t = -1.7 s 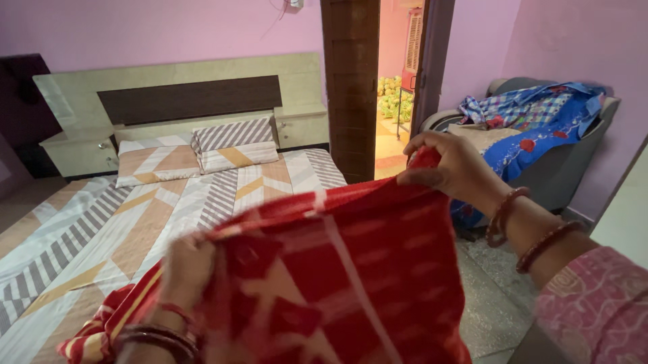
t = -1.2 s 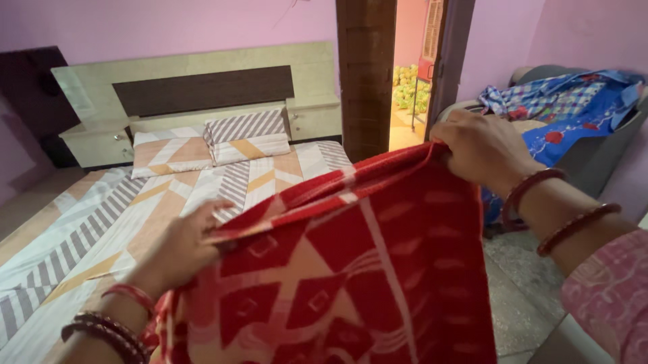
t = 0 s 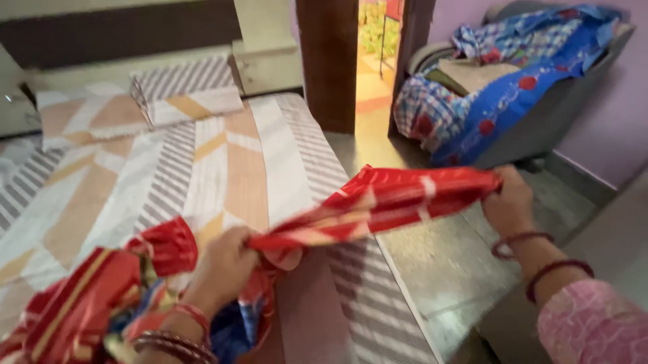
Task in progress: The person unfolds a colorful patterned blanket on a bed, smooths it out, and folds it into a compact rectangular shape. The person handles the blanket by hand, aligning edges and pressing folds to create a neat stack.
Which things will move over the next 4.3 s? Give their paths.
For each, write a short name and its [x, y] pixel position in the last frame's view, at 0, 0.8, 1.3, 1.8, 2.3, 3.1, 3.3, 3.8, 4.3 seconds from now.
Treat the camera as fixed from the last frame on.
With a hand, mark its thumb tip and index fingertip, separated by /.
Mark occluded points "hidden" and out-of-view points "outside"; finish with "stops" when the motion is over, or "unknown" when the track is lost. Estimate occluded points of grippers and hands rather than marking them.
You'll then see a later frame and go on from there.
red floral patterned blanket: [265, 263] [233, 326] [233, 326] [233, 326] [233, 326] [233, 326] [233, 326] [250, 327] [187, 328]
left hand: [253, 255]/[259, 244] outside/[321, 343] outside/[252, 357] outside outside outside outside outside outside
right hand: [488, 184]/[491, 175] [460, 329]/[448, 299] [345, 361]/[336, 335] outside/[218, 360] outside outside/[172, 361] outside/[149, 347] [98, 345]/[139, 321] outside

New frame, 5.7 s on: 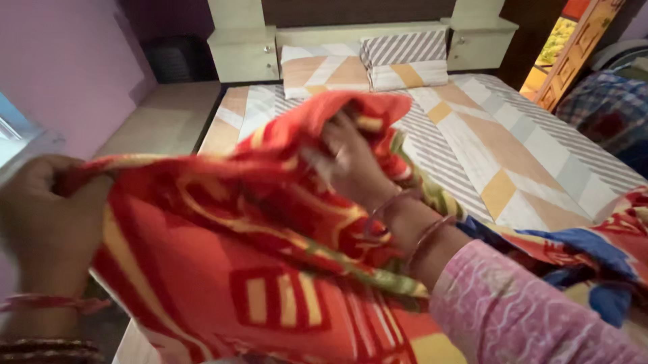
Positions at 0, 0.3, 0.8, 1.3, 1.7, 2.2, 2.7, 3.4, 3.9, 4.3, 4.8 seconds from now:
red floral patterned blanket: [354, 268] [383, 277] [417, 286] [408, 297] [417, 300] [344, 297] [237, 270] [43, 254] [60, 272] [65, 275] [77, 253]
left hand: [104, 186]/[85, 184] [164, 269]/[149, 265] [241, 292]/[248, 282] [265, 303]/[268, 296] [275, 304]/[282, 305] [187, 205]/[191, 178] [52, 137]/[44, 119] [38, 163]/[35, 128] [60, 196]/[42, 207] [60, 145]/[70, 141] [61, 155]/[95, 141]
right hand: [303, 155]/[298, 131] [249, 263]/[240, 245] [306, 258]/[310, 260] [295, 306]/[285, 298] [308, 347]/[300, 339] [315, 233]/[320, 219] [284, 229]/[288, 230] outside [42, 63]/[45, 62] [25, 192]/[48, 174] [43, 66]/[47, 48]

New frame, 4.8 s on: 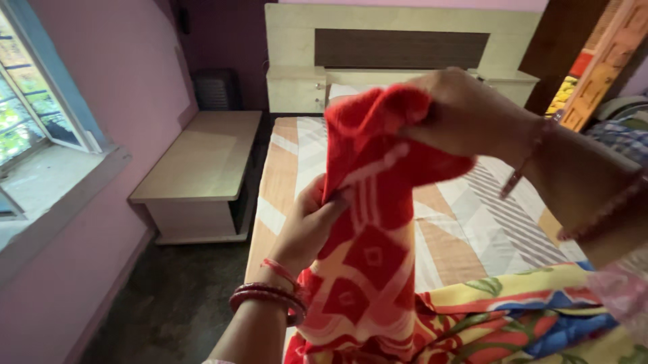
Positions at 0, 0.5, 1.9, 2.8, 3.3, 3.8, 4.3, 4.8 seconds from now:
red floral patterned blanket: [390, 283] [424, 266] [387, 266] [368, 276] [375, 263] [307, 289] [298, 297] [307, 296]
left hand: [348, 197]/[357, 184] [313, 235]/[322, 240] [288, 214]/[288, 228] [312, 218]/[321, 218] [280, 239]/[274, 249] [241, 194]/[237, 185] [259, 207]/[234, 164] [258, 207]/[245, 188]
right hand: [392, 131]/[386, 115] [474, 27]/[479, 3] [381, 108]/[373, 82] [339, 165]/[329, 161] [378, 115]/[376, 107] [263, 179]/[250, 155] [251, 199]/[243, 175] [286, 194]/[278, 187]

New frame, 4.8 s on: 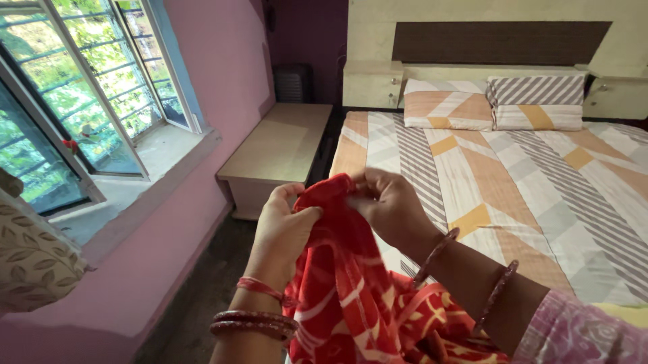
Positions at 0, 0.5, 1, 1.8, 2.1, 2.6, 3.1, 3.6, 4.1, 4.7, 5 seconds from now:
red floral patterned blanket: [359, 303] [365, 324] [367, 321] [417, 309] [444, 330] [464, 338] [422, 273] [388, 255] [383, 166] [407, 324] [447, 353]
left hand: [318, 210]/[307, 190] [309, 214]/[319, 209] [272, 169]/[275, 183] [250, 163]/[250, 152] [241, 152]/[240, 137] [233, 137]/[237, 122] [212, 130]/[217, 118] [212, 137]/[217, 119] [169, 99]/[173, 71] [117, 356]/[118, 353] [183, 324]/[183, 320]
right hand: [346, 199]/[339, 192] [327, 224]/[322, 212] [355, 254]/[349, 250] [360, 317]/[347, 301] [367, 322]/[376, 293] [380, 317]/[393, 273] [495, 206]/[493, 198] [463, 210]/[452, 195] [459, 132]/[458, 123] outside outside

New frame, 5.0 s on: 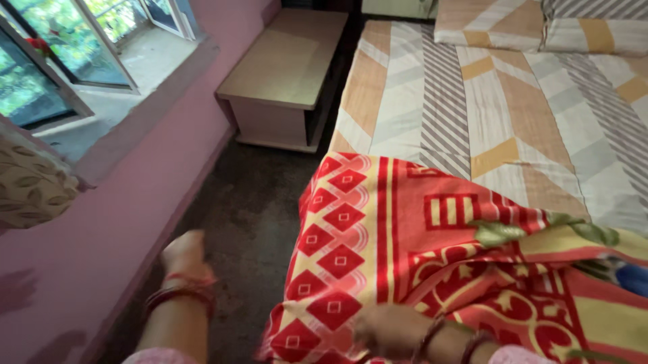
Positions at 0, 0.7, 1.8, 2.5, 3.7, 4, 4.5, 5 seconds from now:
red floral patterned blanket: [476, 273] [550, 298] [566, 288] [553, 294] [573, 290] [611, 296] [574, 311] [586, 308]
left hand: [202, 228]/[201, 224] [432, 220]/[432, 215] [557, 257]/[551, 256] [567, 291]/[561, 290] [576, 285]/[567, 289] [577, 287]/[576, 293] outside outside
right hand: [372, 357]/[365, 342] [586, 262]/[582, 256] [601, 267]/[598, 247] [590, 268]/[588, 253] [627, 246]/[632, 250] outside outside [647, 358]/[636, 350]

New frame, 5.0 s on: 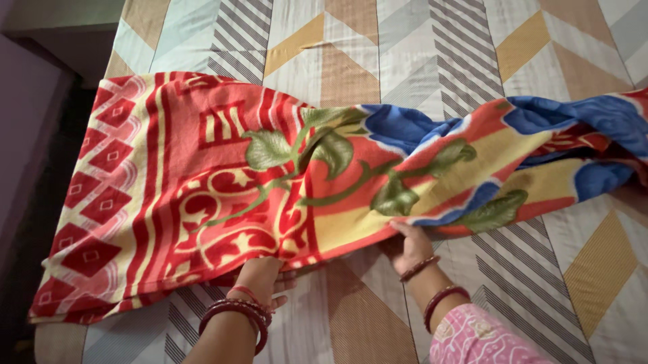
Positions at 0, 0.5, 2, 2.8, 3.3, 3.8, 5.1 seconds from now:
red floral patterned blanket: [349, 187] [358, 168] [370, 147] [379, 151] [397, 155] [429, 72] [427, 190]
left hand: [281, 261]/[288, 259] [293, 248]/[302, 250] [237, 177]/[216, 164] [225, 175]/[211, 169] [228, 193]/[220, 184] [183, 96]/[178, 82] [358, 158]/[360, 155]
right hand: [394, 220]/[394, 215] [419, 159]/[422, 163] [463, 165]/[463, 166] [473, 141]/[472, 142] [510, 154]/[511, 153] outside [511, 177]/[514, 188]

